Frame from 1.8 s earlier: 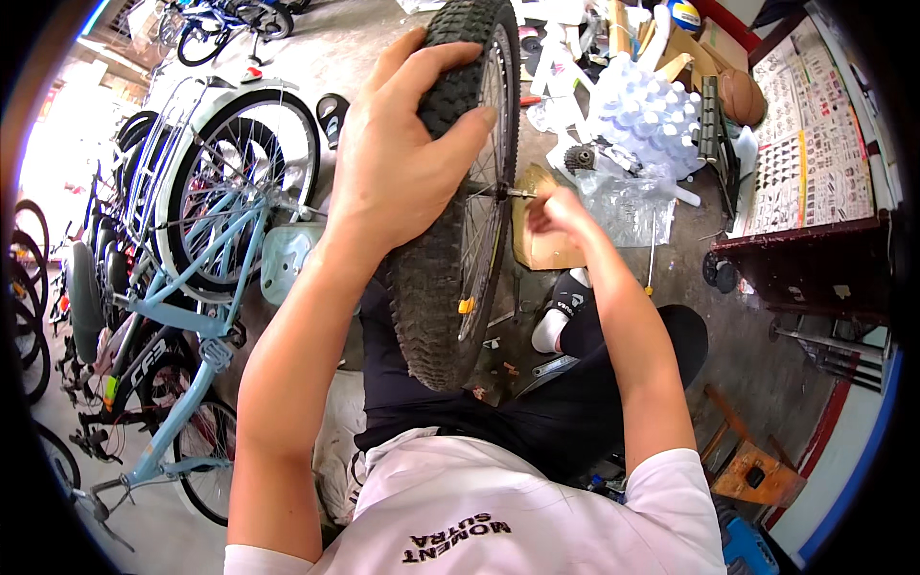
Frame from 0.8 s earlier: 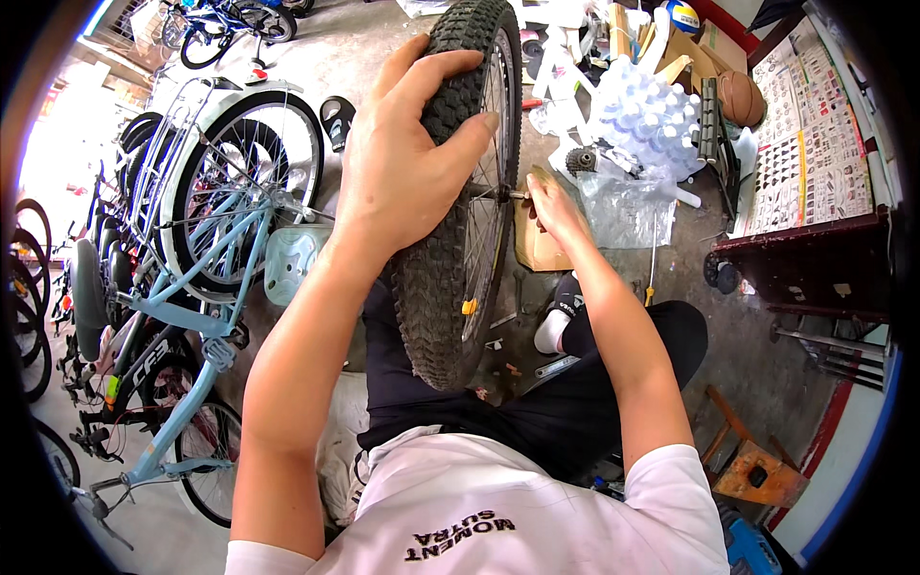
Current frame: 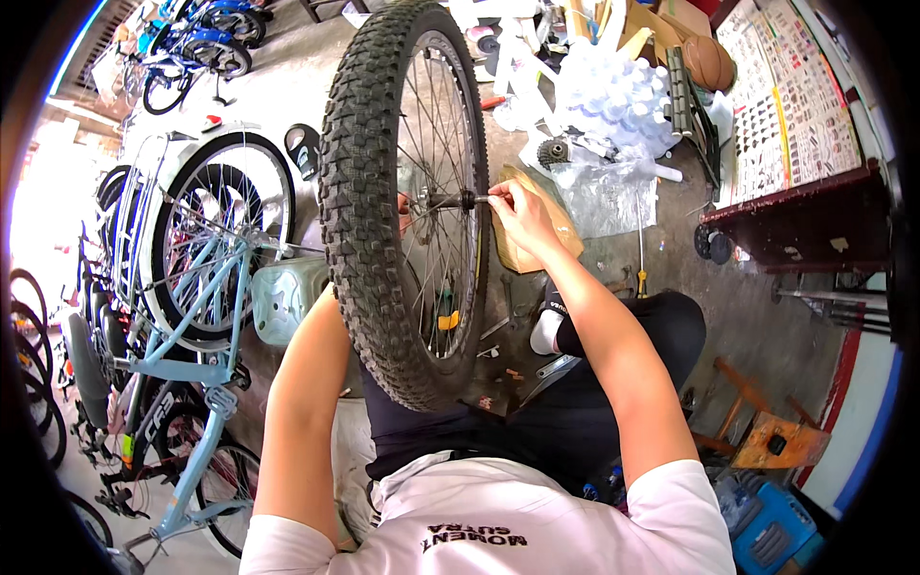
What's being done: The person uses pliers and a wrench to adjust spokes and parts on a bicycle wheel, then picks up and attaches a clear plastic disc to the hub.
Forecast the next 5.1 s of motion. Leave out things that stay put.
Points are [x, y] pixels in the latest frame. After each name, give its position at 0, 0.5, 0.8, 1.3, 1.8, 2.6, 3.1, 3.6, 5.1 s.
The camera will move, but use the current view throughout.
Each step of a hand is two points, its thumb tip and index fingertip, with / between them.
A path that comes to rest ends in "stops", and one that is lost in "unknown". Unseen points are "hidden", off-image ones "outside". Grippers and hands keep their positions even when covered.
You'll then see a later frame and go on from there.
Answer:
bicycle wheel with knobby tire: [407, 204] [410, 213] [412, 215] [416, 210] [415, 210] [415, 209] [425, 211] [424, 211] [437, 207]
right hand: [490, 199]/[495, 195] [492, 201]/[497, 199] [499, 193]/[501, 221] [495, 200]/[497, 216] [516, 232]/[498, 236] [513, 222]/[503, 207] [495, 212]/[504, 204] [495, 210]/[505, 201] [498, 197]/[508, 200]

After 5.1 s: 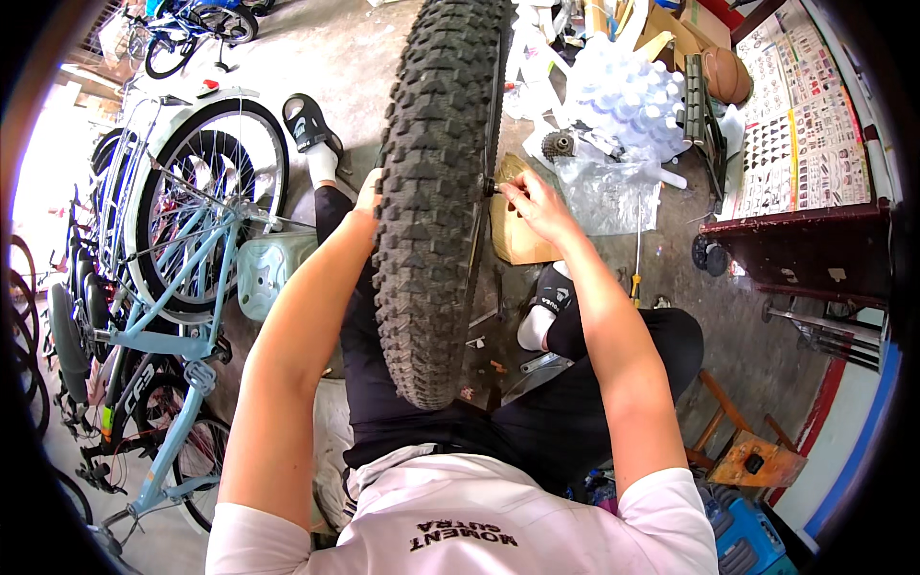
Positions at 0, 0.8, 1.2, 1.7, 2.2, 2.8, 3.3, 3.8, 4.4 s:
bicycle wheel with knobby tire: [437, 191] [428, 198] [410, 200] [410, 202] [419, 181] [444, 187] [467, 187] [455, 164] [453, 163]
left hand: [410, 197]/[410, 174] [408, 191]/[412, 183] [399, 195]/[399, 192] [397, 186]/[399, 185] [415, 177]/[417, 170] [428, 142]/[427, 130] [372, 78]/[368, 61] [493, 58]/outside [518, 32]/outside
right hand: [502, 187]/[511, 191] [503, 196]/[512, 190] [499, 202]/[509, 197] [497, 189]/[500, 197] [562, 135]/[552, 138] [460, 161]/[457, 119] [453, 117]/[441, 51] [621, 30]/[632, 11] [612, 36]/[624, 18]

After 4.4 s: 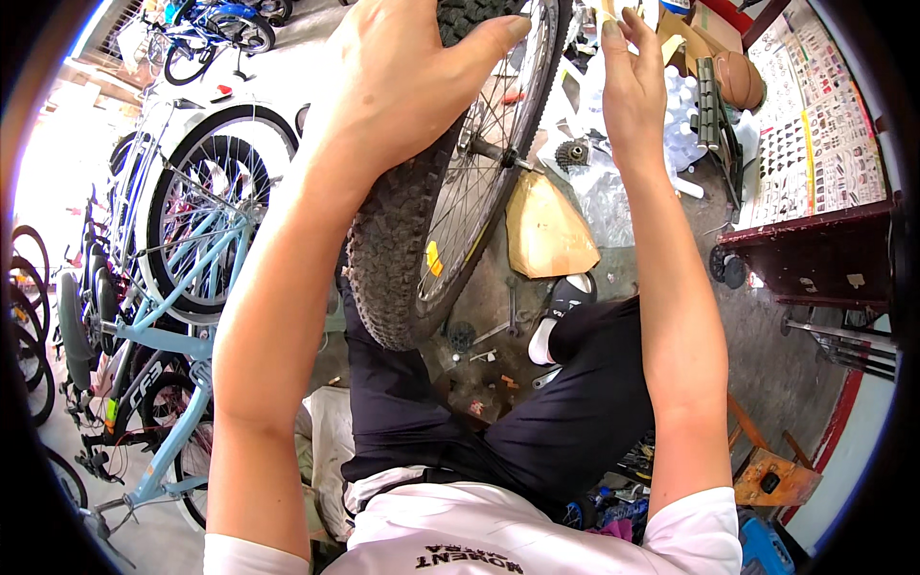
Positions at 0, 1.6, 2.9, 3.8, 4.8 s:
bicycle wheel with knobby tire: [448, 158] hidden [409, 134] [388, 134] [404, 131]
dark flat cone wrench: [512, 306] [511, 326] [508, 210] [507, 183] [500, 177]
left hand: [509, 20]/outside [519, 325]/[504, 321] [501, 225]/[498, 216] [500, 189]/[494, 193] [495, 190]/[489, 190]

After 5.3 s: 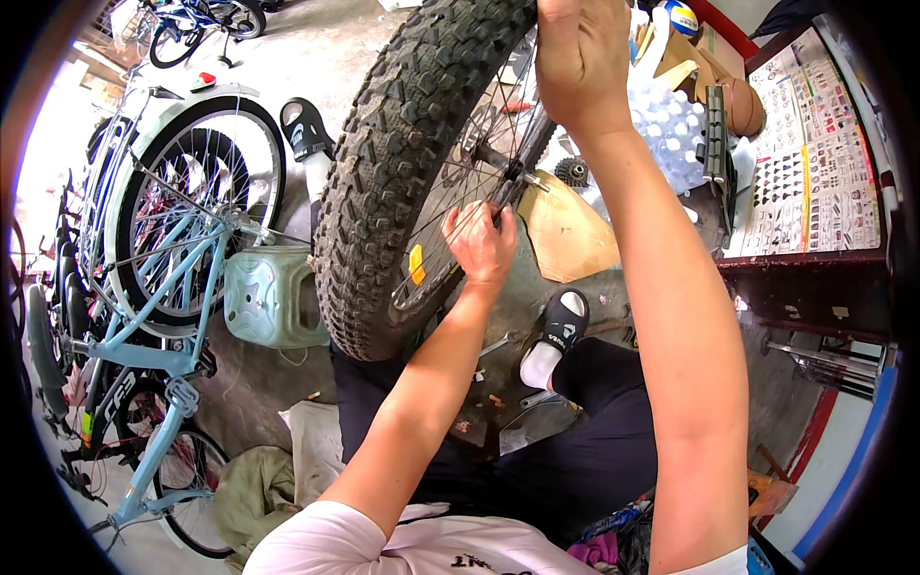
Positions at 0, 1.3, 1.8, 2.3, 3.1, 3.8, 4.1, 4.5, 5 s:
bicycle wheel with knobby tire: [436, 158] [418, 169] [380, 156] [397, 165] [411, 166] [399, 171] [395, 170] [397, 171] [415, 173]
silver open-end wrench: [494, 345] [494, 345] [483, 358] [518, 279] [535, 196] [528, 200] [527, 199] [524, 201] [536, 204]
right hand: outside [607, 205]/[592, 216] [489, 347]/[494, 357] [518, 271]/[516, 272] [534, 203]/[541, 190] [525, 202]/[535, 193] [521, 201]/[533, 192] [513, 204]/[526, 199] [534, 212]/[539, 202]

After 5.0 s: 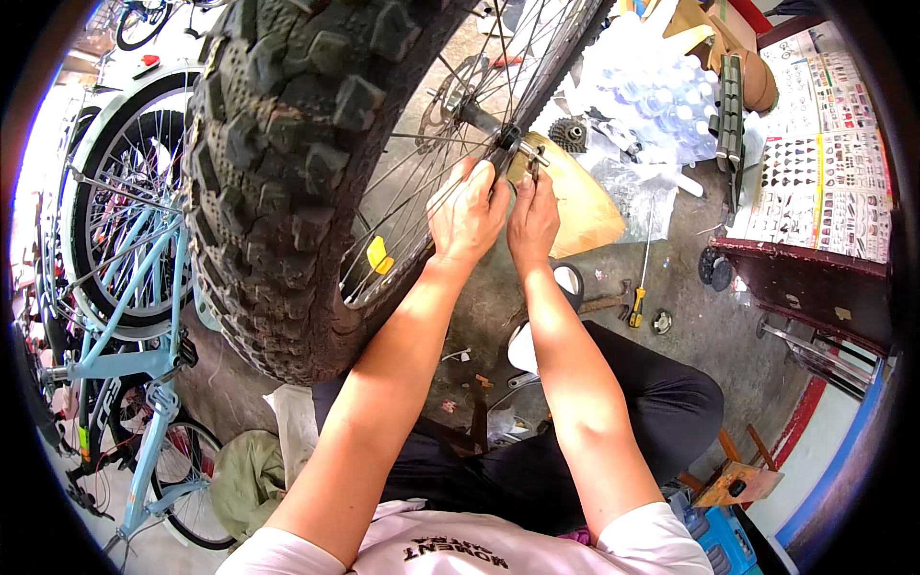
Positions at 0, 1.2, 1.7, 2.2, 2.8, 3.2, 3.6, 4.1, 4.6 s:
bicycle wheel with knobby tire: [385, 138] [376, 142] [377, 144] [403, 149] [415, 126] [412, 125] [436, 122] [375, 188] [356, 220]
dark flat cone wrench: [497, 164] [496, 164] [499, 164] [515, 167] [501, 163] [503, 158] [505, 161] [463, 297] [458, 305]
silver open-end wrench: [530, 175] [527, 180] [524, 182] [522, 222] [523, 228] [482, 310] [490, 322] stops
left hand: [499, 182]/[488, 183] [495, 179]/[484, 187] [497, 179]/[485, 189] [519, 183]/[505, 192] [501, 176]/[488, 183] [505, 176]/[491, 181] [505, 187]/[493, 187] [462, 309]/[453, 303] [506, 452]/[520, 447]
right hand: [527, 180]/[532, 168] [521, 183]/[527, 168] [517, 191]/[521, 173] [529, 198]/[525, 181] [517, 216]/[502, 226] [474, 295]/[472, 304] [630, 130]/[643, 111] unknown

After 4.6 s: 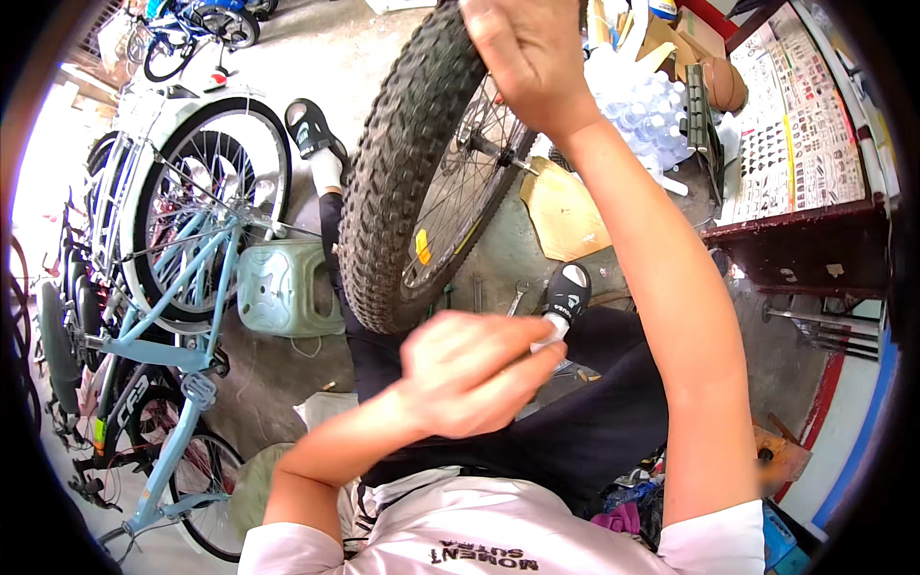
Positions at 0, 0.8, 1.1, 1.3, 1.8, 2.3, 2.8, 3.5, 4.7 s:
bicycle wheel with knobby tire: [438, 158] [448, 171] [432, 172] [434, 171] [431, 173] [439, 163] [445, 154] [452, 150] [444, 113]
left hand: [535, 350]/[545, 334] [497, 38]/outside [469, 34]/outside [477, 34]/outside [473, 36]/outside [472, 16]/outside outside outside outside
right hand: [472, 6]/outside [519, 178]/[514, 196] [512, 176]/[512, 185] [512, 174]/[513, 184] [513, 174]/[513, 184] [559, 151]/[565, 159] [632, 146]/[630, 151] [633, 154]/[637, 165] [574, 248]/[572, 253]

